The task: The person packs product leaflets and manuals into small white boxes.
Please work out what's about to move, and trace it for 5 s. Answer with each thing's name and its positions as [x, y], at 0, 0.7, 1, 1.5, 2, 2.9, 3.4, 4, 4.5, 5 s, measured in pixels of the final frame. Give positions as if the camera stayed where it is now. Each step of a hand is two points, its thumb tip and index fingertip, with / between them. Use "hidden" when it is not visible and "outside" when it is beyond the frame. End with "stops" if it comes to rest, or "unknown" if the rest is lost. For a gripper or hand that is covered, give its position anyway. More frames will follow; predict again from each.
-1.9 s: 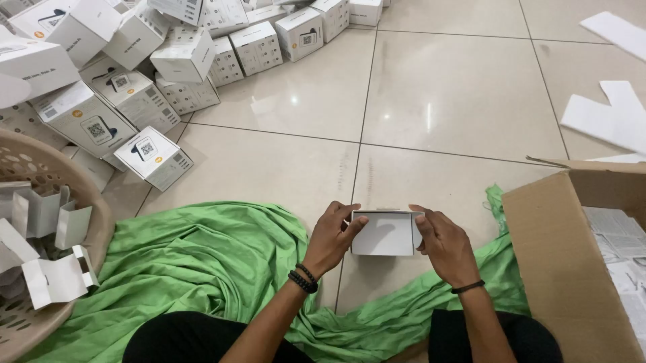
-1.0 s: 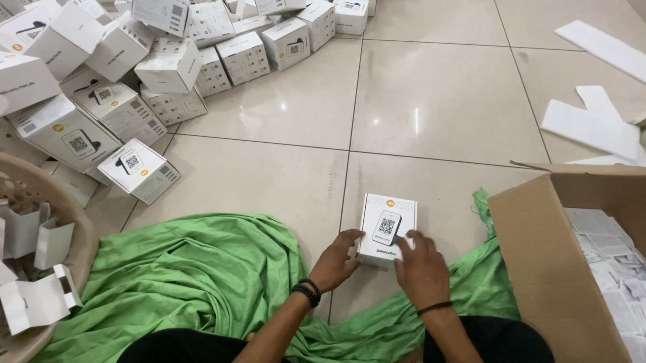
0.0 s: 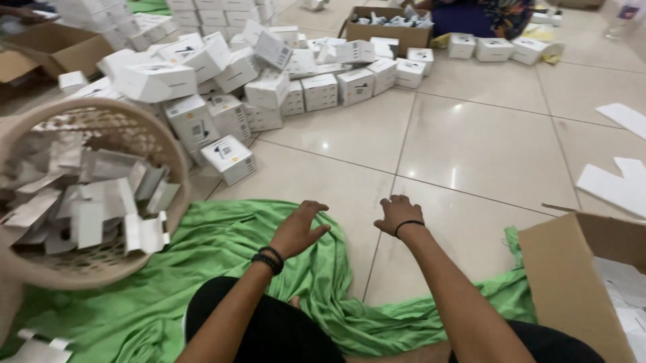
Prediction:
white product box: [229, 159] [229, 159] [225, 157] [381, 202] [406, 242] [412, 239] [415, 236] [409, 229] [409, 239] [400, 231]
left hand: [328, 228]/[325, 208] [249, 203]/[236, 184] [245, 184]/[230, 163] [381, 226]/[380, 216] [391, 241]/[377, 231] [400, 265]/[387, 227] [405, 260]/[412, 231] [403, 187]/[388, 160] [414, 183]/[407, 173] [606, 260]/[611, 249]
right hand: [376, 225]/[384, 203] [305, 246]/[309, 223] [284, 287]/[279, 272] [411, 236]/[421, 219] [420, 257]/[434, 244] [440, 247]/[434, 266] [437, 251]/[431, 246] [401, 275]/[403, 280] [396, 287]/[398, 291] outside

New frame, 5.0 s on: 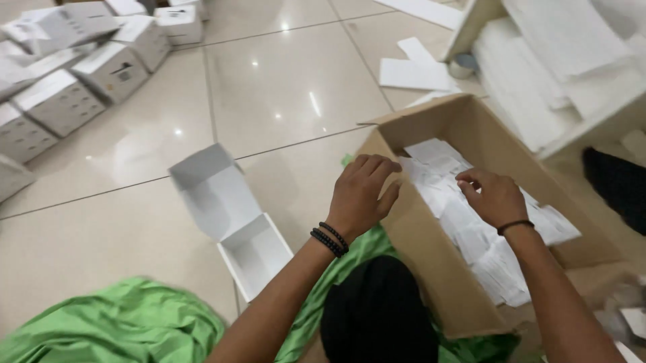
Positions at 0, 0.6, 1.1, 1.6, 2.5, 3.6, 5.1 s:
leaflet with round logo: hidden [490, 200] [486, 189] [445, 192] [430, 174] [446, 186] [397, 188]
folded manual with QR code: hidden hidden hidden [518, 234] [491, 150] [487, 164] [455, 150]
left hand: [396, 184]/[396, 172] [454, 218]/[455, 206] [475, 185]/[467, 184] [441, 183]/[435, 176] [422, 176]/[429, 175] [438, 177]/[442, 176] [372, 180]/[381, 176]
right hand: [461, 185]/[462, 179] [489, 244]/[496, 234] [498, 222]/[503, 216] [517, 212]/[517, 210] [487, 169]/[486, 160] [493, 168]/[480, 164] [457, 164]/[449, 155]

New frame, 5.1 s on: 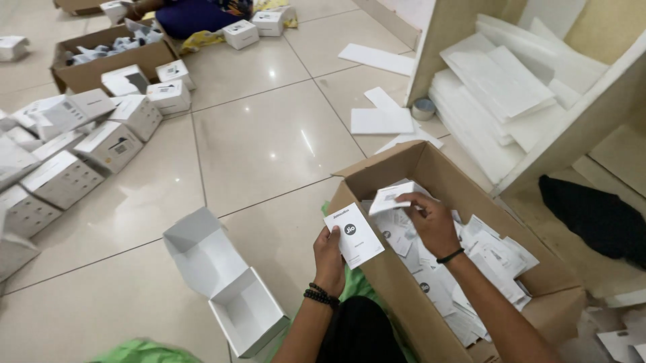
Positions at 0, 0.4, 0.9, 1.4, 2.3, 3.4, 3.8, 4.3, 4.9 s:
leaflet with round logo: [353, 235] [277, 266] [300, 266] [236, 301] [217, 320] outside outside hidden hidden
folded manual with QR code: [396, 199] [286, 266] [306, 268] [250, 296] [232, 313] [242, 337] [242, 337] [242, 337] hidden
folded white cardboard insert: hidden hidden hidden hidden outside outside outside [223, 307] [256, 311]
small white packet: hidden hidden hidden [306, 258] [253, 289] hidden hidden hidden hidden
left hand: [335, 228]/[345, 222] [285, 253]/[286, 244] [305, 257]/[305, 250] [255, 282]/[253, 272] [229, 297]/[227, 291] outside outside [182, 326]/[187, 320] outside
right hand: [408, 206]/[401, 199] [346, 235]/[333, 230] [404, 252]/[401, 250] [305, 258]/[302, 254] [250, 292]/[251, 281] outside outside [234, 295]/[223, 282] outside

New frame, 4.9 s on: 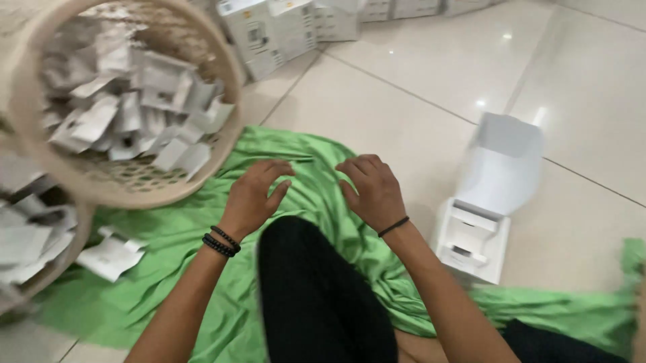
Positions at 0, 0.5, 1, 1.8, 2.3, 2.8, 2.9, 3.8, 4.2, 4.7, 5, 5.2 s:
white product box: [482, 214] [482, 214] [482, 214] [482, 214] [482, 214] [482, 214] [482, 214] [465, 219] [465, 217] [458, 219] stops
white notched cardboard cover insert: outside outside outside [19, 229] [267, 178] [493, 232] [482, 233] [460, 234] [459, 238] [454, 242] [458, 233] [455, 233]
left hand: [288, 184]/[290, 175] [132, 266]/[102, 272] [45, 261]/[15, 261] outside [216, 186]/[207, 166] [467, 244]/[469, 197] [461, 244]/[463, 201] [443, 247]/[440, 210] [444, 248]/[443, 205] [437, 255]/[435, 216] [433, 247]/[452, 212] [438, 239]/[448, 199]
right hand: [343, 183]/[339, 168] [183, 276]/[178, 264] [197, 277]/[193, 264] [201, 269]/[198, 256] [288, 211]/[299, 180] [513, 247]/[536, 222] [502, 248]/[522, 224] [478, 251]/[493, 227] [474, 252]/[490, 232] [469, 254]/[485, 237] [454, 276]/[481, 241] [455, 264]/[484, 240]

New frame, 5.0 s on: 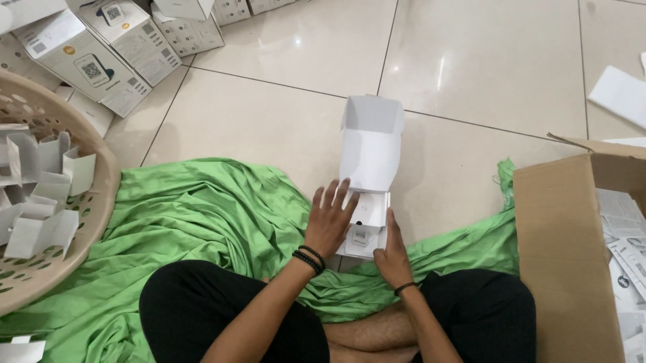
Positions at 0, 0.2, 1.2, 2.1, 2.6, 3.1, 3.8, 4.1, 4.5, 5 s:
white product box: [366, 200] [365, 201] [378, 212] [383, 199] [382, 214] [381, 212] [371, 213] [370, 215] [377, 215] [411, 203]
left hand: [351, 230]/[355, 193] [353, 221]/[349, 182] [343, 182]/[350, 179] [355, 200]/[349, 176] [361, 202]/[356, 183] [360, 201]/[359, 183] [349, 190]/[350, 180] [349, 191]/[350, 182] [363, 217]/[345, 185] [370, 224]/[374, 202]
right hand: [381, 249]/[393, 209] [377, 239]/[396, 206] [419, 180]/[398, 180] [423, 211]/[418, 189] [420, 213]/[419, 192] [418, 203]/[417, 183] [410, 193]/[407, 186] [409, 194]/[404, 188] [399, 223]/[406, 211] [392, 250]/[393, 237]

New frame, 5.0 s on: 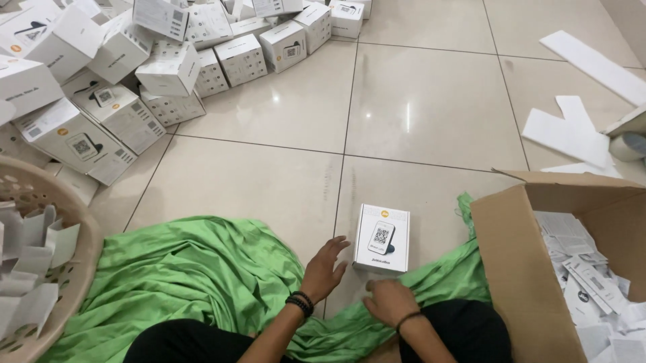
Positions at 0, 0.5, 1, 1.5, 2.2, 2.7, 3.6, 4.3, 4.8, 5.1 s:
white product box: [284, 45] [284, 45] [284, 45] [284, 45] [284, 45] [284, 45] [284, 45] [284, 45] [301, 133] [309, 146]
white product box: [314, 25] [314, 25] [314, 25] [314, 25] [314, 25] [344, 56] [324, 136] [324, 136] hidden hidden
white product box with loose flap: [277, 0] [277, 0] [277, 0] [277, 0] [277, 0] [283, 31] [345, 124] [345, 124] hidden hidden
white product box: hidden hidden hidden hidden [215, 28] [215, 28] [215, 28] [247, 93] [346, 133] [353, 129]
white product box: hidden hidden hidden hidden [207, 29] [207, 29] [207, 29] [233, 46] [241, 36] [271, 43]
white product box: hidden hidden hidden hidden [248, 9] [248, 9] [229, 0] [270, 33] [272, 27] [272, 27]
left hand: [346, 264]/[348, 243] [332, 252]/[333, 239] [310, 195]/[304, 183] [308, 116]/[299, 105] [323, 121]/[315, 113] [323, 120]/[315, 112] [253, 148]/[247, 142] [245, 146]/[239, 138] [243, 161]/[242, 155] [249, 158]/[243, 152]
right hand: [371, 288]/[371, 275] [341, 218]/[346, 193] [338, 201]/[339, 179] [351, 111]/[351, 98] outside [303, 26]/[308, 35] [244, 30]/[248, 28] [254, 65]/[266, 60] [313, 127]/[317, 128] [259, 30]/[262, 23]

